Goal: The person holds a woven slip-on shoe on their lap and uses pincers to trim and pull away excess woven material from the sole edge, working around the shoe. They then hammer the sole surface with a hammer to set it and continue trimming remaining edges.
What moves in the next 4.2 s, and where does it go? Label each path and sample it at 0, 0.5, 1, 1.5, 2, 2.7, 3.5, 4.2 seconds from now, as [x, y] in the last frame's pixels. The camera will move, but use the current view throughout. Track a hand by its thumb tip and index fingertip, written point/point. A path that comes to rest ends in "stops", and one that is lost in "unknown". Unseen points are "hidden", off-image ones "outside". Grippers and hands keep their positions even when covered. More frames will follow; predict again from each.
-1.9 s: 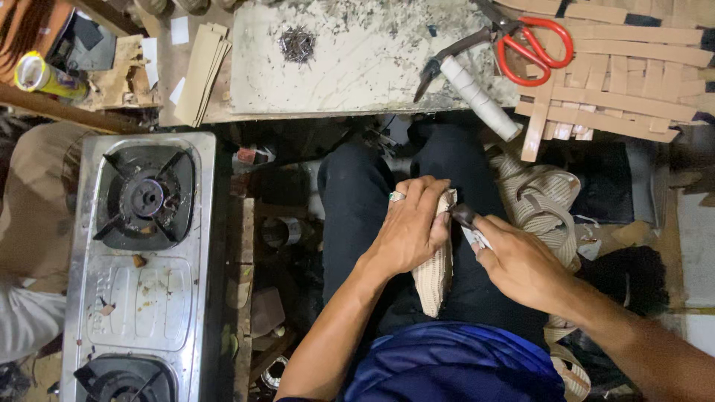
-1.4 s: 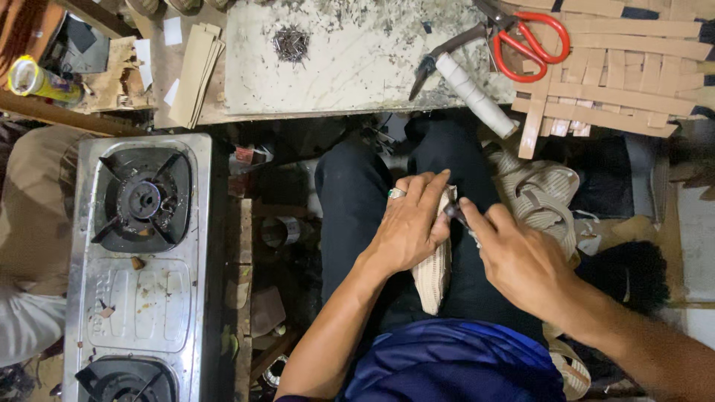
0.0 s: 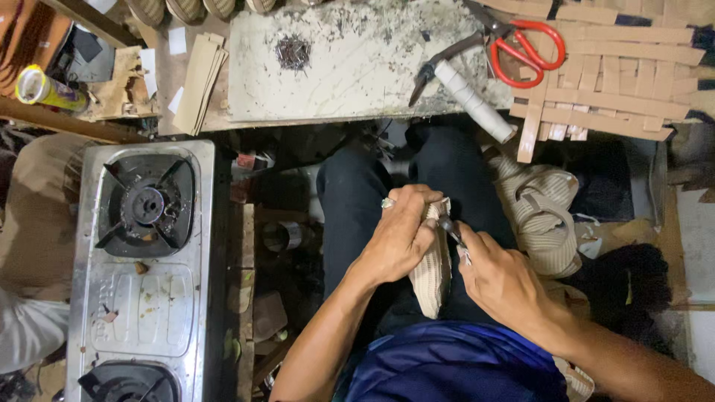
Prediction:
beige woven slip-on shoe: [430, 257] [427, 259] [422, 258] [422, 257] [421, 253] [413, 248] [391, 201] [395, 203]
metal pincers with white-wrapped handles: [456, 238] [452, 243] [438, 231] [445, 229] [529, 303] [439, 235] [422, 217] [411, 242]
left hand: [427, 226]/[437, 196] [417, 229]/[423, 201] [399, 205]/[411, 196] [414, 224]/[414, 193] [404, 195]/[413, 189] [388, 194]/[401, 192] [388, 212]/[383, 186] [387, 230]/[389, 205]
right hand: [464, 263]/[462, 224] [460, 266]/[455, 230] [433, 245]/[447, 239] [446, 240]/[455, 237] [489, 289]/[486, 268] [431, 241]/[441, 238] [438, 235]/[423, 192] [424, 263]/[416, 221]

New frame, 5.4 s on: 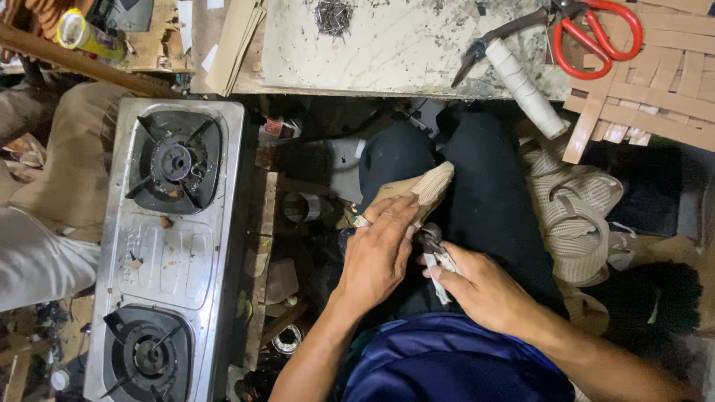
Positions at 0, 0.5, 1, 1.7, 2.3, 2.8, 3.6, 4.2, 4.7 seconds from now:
beige woven slip-on shoe: [411, 195] [410, 193] [433, 186] [451, 178] [453, 176] stops
metal pincers with white-wrapped handles: [436, 257] [420, 249] [492, 301] [487, 287] stops
hammer with white-wrapped handle: [512, 73] [512, 73] [512, 73] [512, 73] [512, 73] [511, 64] [456, 216] [528, 261] [522, 282]
left hand: [406, 238]/[416, 205] [400, 232]/[410, 209] [353, 200]/[368, 184] [411, 224]/[405, 176] [411, 221]/[408, 178] [416, 214]/[410, 183] [418, 215]/[397, 173] [414, 209]/[392, 168] [419, 209]/[396, 167]
right hand: [437, 268]/[428, 257] [422, 259]/[418, 237] [488, 319]/[481, 283] [419, 206]/[418, 192] [416, 202]/[420, 195] [510, 103]/[523, 77] [455, 230]/[458, 200] [507, 269]/[515, 277] [462, 260]/[460, 234]

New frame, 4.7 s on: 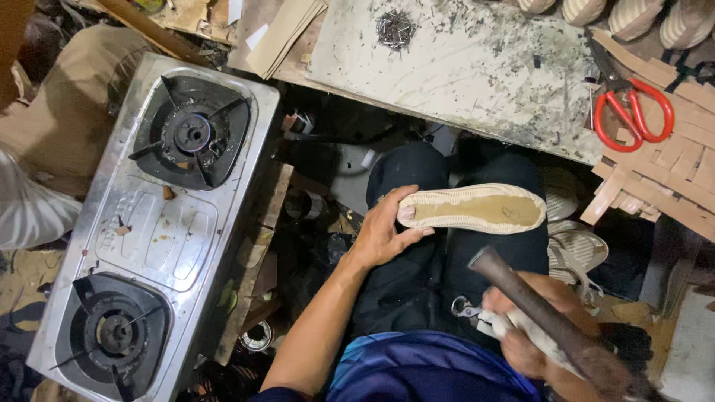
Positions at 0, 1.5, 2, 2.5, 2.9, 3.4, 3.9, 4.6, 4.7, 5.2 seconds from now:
hammer with white-wrapped handle: [542, 333] [494, 239] [495, 236] [498, 235] [499, 232] stops
left hand: [427, 233]/[414, 187] [417, 227]/[400, 184] [415, 228]/[397, 183] [414, 227]/[398, 184] stops
right hand: [471, 295]/[474, 269] [477, 255]/[490, 243] [476, 251]/[488, 231] [478, 249]/[488, 240] [478, 247]/[488, 230] stops

